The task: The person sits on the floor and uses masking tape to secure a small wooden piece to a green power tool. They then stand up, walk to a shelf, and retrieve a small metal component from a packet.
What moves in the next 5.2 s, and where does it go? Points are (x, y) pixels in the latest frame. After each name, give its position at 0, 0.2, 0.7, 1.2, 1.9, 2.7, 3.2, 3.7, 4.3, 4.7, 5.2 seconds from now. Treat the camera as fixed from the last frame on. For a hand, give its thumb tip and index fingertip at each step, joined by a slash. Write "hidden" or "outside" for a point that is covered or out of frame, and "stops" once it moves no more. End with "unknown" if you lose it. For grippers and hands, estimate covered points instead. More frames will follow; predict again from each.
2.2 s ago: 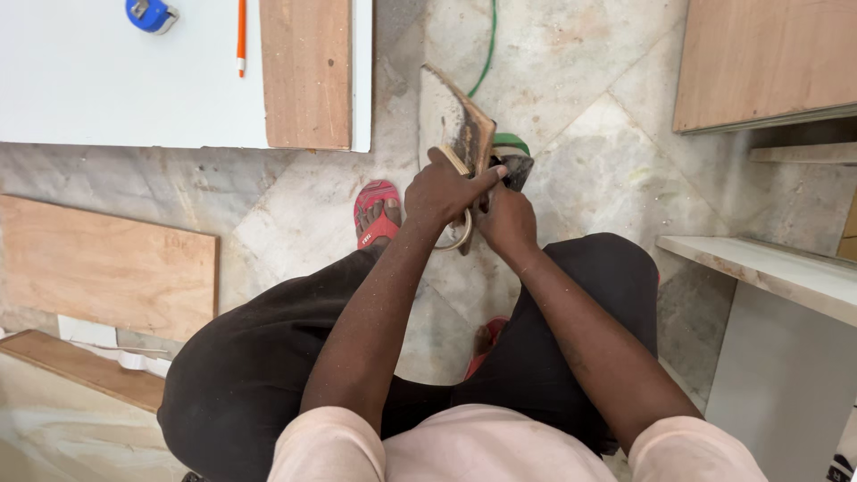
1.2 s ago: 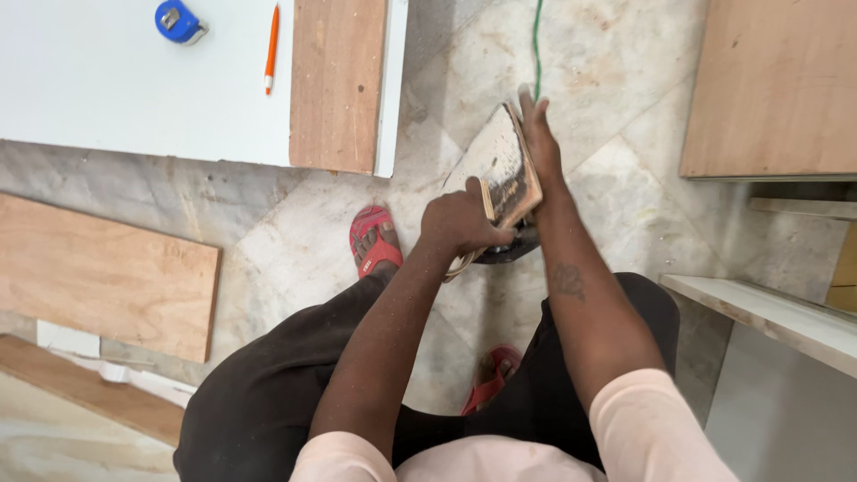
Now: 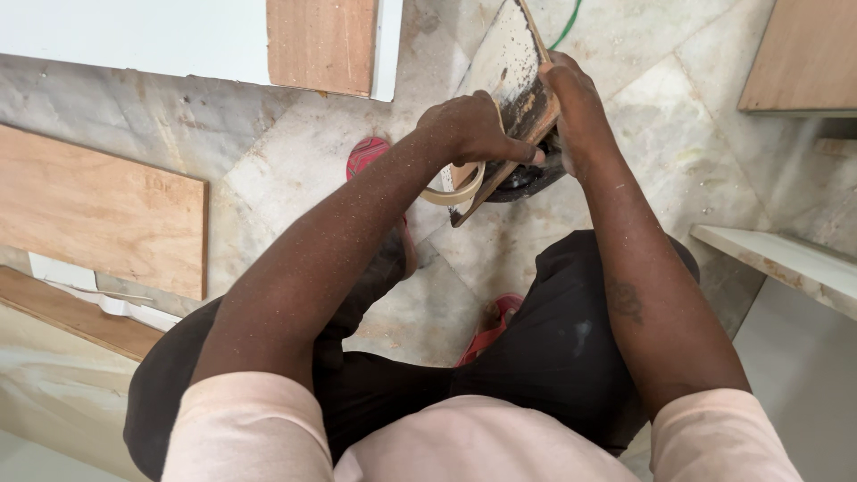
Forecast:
green power saw with plywood base: (520, 112) (520, 115) (519, 137) (520, 137) (518, 125) (497, 107) (502, 111) (498, 110) (502, 107) (509, 108) (510, 107)
masking tape roll: (451, 175) (453, 180) (445, 177) (442, 178) (428, 194) hidden hidden hidden hidden hidden hidden
small wooden block: (465, 167) (464, 170) (492, 122) (492, 123) (479, 132) stops
left hand: (537, 167)/(473, 122) (534, 166)/(472, 120) (528, 160)/(470, 127) (530, 155)/(480, 139) (465, 157)/(461, 134) (502, 199)/(461, 148) (497, 187)/(462, 145) (490, 209)/(458, 154) (492, 198)/(462, 149) stops
right hand: (549, 69)/(536, 52) (548, 72)/(526, 51) (531, 76)/(523, 90) (528, 82)/(522, 85) (552, 65)/(531, 65) (559, 63)/(537, 56) (555, 62)/(540, 53) (535, 73)/(521, 56) (542, 58)/(535, 50) (560, 54)/(548, 55) (564, 53)/(552, 51)

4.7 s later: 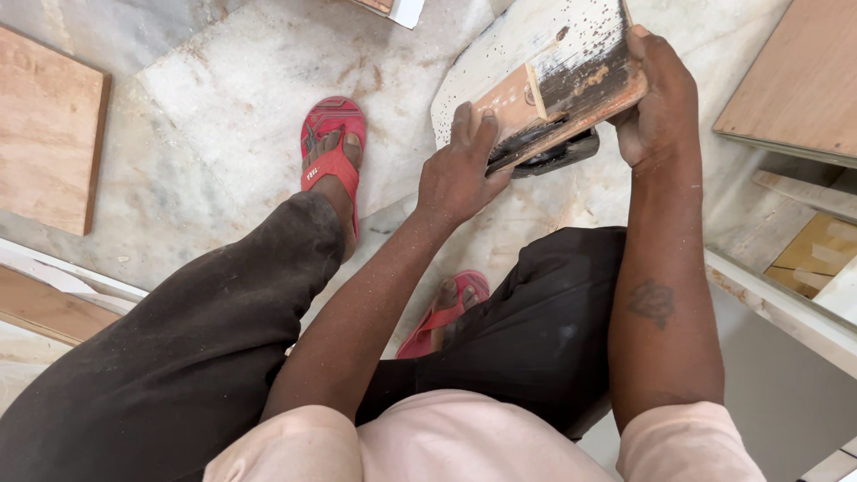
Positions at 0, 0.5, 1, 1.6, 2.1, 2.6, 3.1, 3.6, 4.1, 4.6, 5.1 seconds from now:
green power saw with plywood base: (557, 80) (557, 79) (556, 78) (553, 84) (551, 82) (549, 84) (549, 83) (546, 80) (539, 91) (548, 107) (618, 15)
masking tape roll: hidden hidden hidden hidden hidden hidden hidden hidden (401, 226) (544, 53) (533, 57)
small wooden block: (508, 103) (507, 105) (507, 105) (503, 106) (503, 106) (502, 106) (500, 105) (498, 104) (430, 146) (416, 153) (402, 159)
left hand: (506, 173)/(489, 116) (505, 178)/(492, 117) (504, 176)/(491, 116) (502, 179)/(486, 119) (502, 178)/(485, 120) (500, 178)/(484, 119) (500, 175)/(480, 118) (495, 175)/(476, 116) (443, 207)/(414, 146) outside (623, 23)/outside
right hand: (646, 35)/(617, 32) (645, 35)/(620, 29) (638, 41)/(612, 39) (601, 72)/(590, 82) (599, 72)/(590, 81) (608, 81)/(597, 82) (594, 88)/(576, 111) (599, 83)/(588, 92) (580, 138)/(583, 129) (572, 103)/(576, 109) (611, 66)/(612, 84)

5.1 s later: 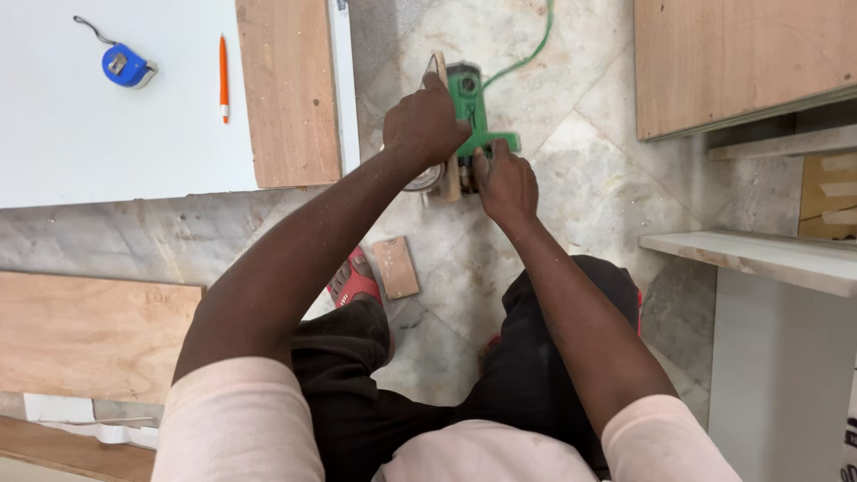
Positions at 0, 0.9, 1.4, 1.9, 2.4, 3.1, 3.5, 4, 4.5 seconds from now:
green power saw with plywood base: (462, 125) (471, 111) (464, 106) (453, 116) (465, 115) (478, 117) (483, 145) stops
masking tape roll: (422, 171) (436, 174) (418, 159) (391, 142) (344, 49) (408, 17) (422, 65) (367, 239) (402, 250)
left hand: (462, 129)/(431, 100) (477, 119)/(425, 79) (462, 102)/(427, 87) (438, 104)/(420, 99) (424, 74)/(410, 54) (470, 34)/(467, 36) (487, 113)/(465, 106) (388, 206)/(385, 176) (421, 224)/(409, 174)
right hand: (477, 152)/(492, 159) (496, 112)/(499, 149) (513, 105)/(503, 138) (480, 164)/(491, 142) (494, 177)/(509, 170) (460, 178)/(481, 170) (455, 199)/(480, 187) (458, 201)/(481, 187) (461, 208)/(483, 186)

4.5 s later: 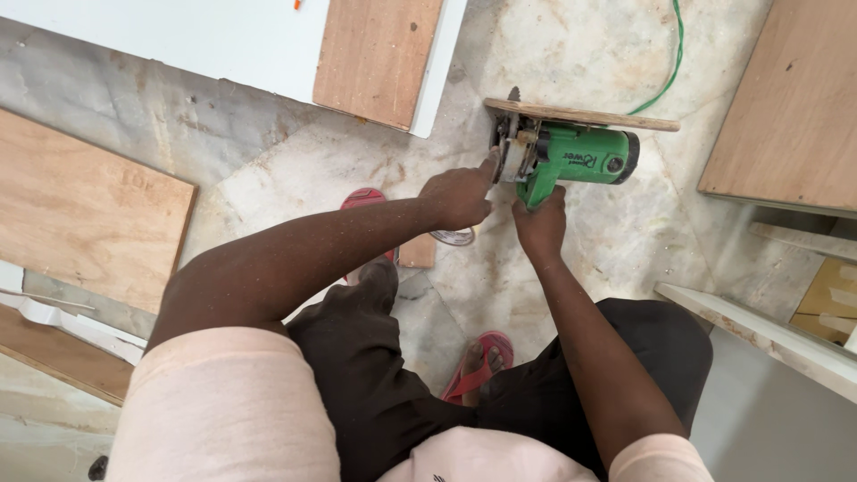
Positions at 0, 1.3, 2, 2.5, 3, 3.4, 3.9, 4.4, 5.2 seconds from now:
masking tape roll: (453, 229) (449, 221) (472, 193) (471, 186) (488, 172) (485, 169) (475, 158) (469, 155) (460, 133)
left hand: (485, 209)/(488, 151) (470, 165)/(472, 182) (460, 178)/(483, 133) (472, 123)/(468, 143) (481, 126)/(470, 141) (470, 115)/(465, 129) (467, 118)/(454, 109) (448, 112)/(436, 105) (440, 85)/(430, 84)
right hand: (517, 202)/(547, 188) (477, 239)/(466, 221) (540, 195)/(506, 200) (539, 177)/(512, 180) (499, 204)/(496, 185) (544, 181)/(505, 187) (512, 185)/(510, 187) (516, 169)/(513, 172) (519, 162)/(516, 167)

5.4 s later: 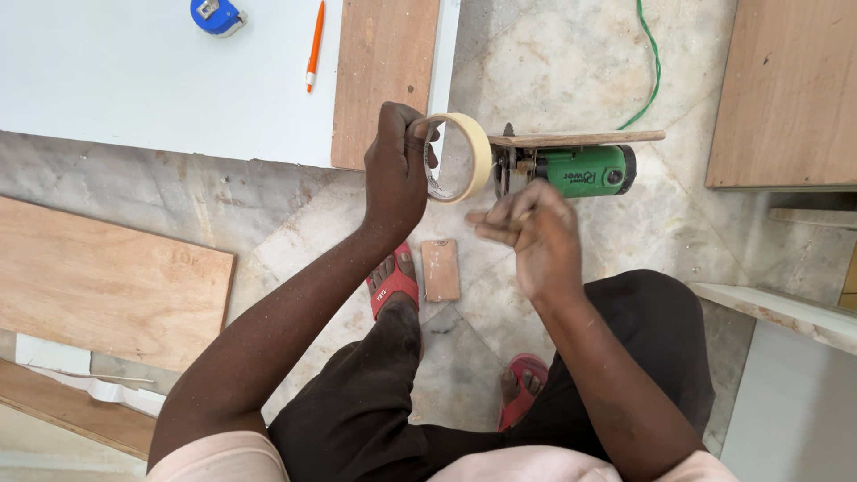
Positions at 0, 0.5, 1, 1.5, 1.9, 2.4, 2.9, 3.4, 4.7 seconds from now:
masking tape roll: (454, 158) (470, 158) (462, 178) (490, 224) (532, 185) (548, 167) (555, 169) (528, 214) (542, 219)
left hand: (425, 119)/(423, 131) (456, 133)/(452, 117) (443, 145)/(452, 134) (491, 191)/(479, 174) (510, 182)/(501, 164) (533, 185)/(526, 155) (538, 181)/(525, 159) (515, 195)/(506, 187) (526, 197)/(522, 191)
right hand: (520, 207)/(515, 218) (507, 185)/(501, 183) (504, 186)/(497, 194) (506, 207)/(513, 191) (548, 198)/(574, 190) (533, 203)/(564, 192) (532, 206)/(562, 196) (505, 233)/(542, 214) (526, 214)/(535, 189)

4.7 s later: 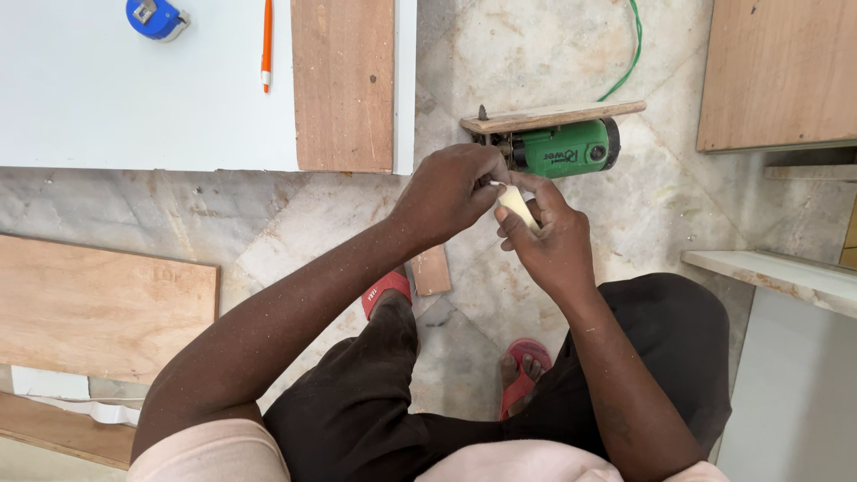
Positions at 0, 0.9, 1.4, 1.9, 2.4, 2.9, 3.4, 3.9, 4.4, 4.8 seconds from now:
masking tape roll: (517, 212) (505, 230) (526, 213) (564, 166) (586, 172) (553, 179) (573, 180) (499, 224) (490, 193) (465, 187)
torn strip of masking tape: hidden hidden (481, 175) (516, 187) (540, 184) (531, 188) (565, 195) (471, 219) (466, 203) (451, 184)
left hand: (498, 190)/(493, 183) (499, 198)/(487, 190) (486, 181)/(488, 138) (505, 175)/(498, 166) (507, 186)/(509, 165) (536, 195)/(507, 157) (558, 208)/(542, 197) (453, 213)/(451, 207) (463, 199)/(468, 194) (443, 178)/(449, 179)
right hand: (500, 208)/(508, 179) (510, 201)/(500, 201) (560, 183)/(568, 153) (535, 196)/(537, 182) (554, 190)/(555, 190) (559, 205)/(550, 190) (574, 206)/(582, 196) (484, 228)/(492, 216) (465, 205)/(469, 197) (461, 199)/(458, 191)

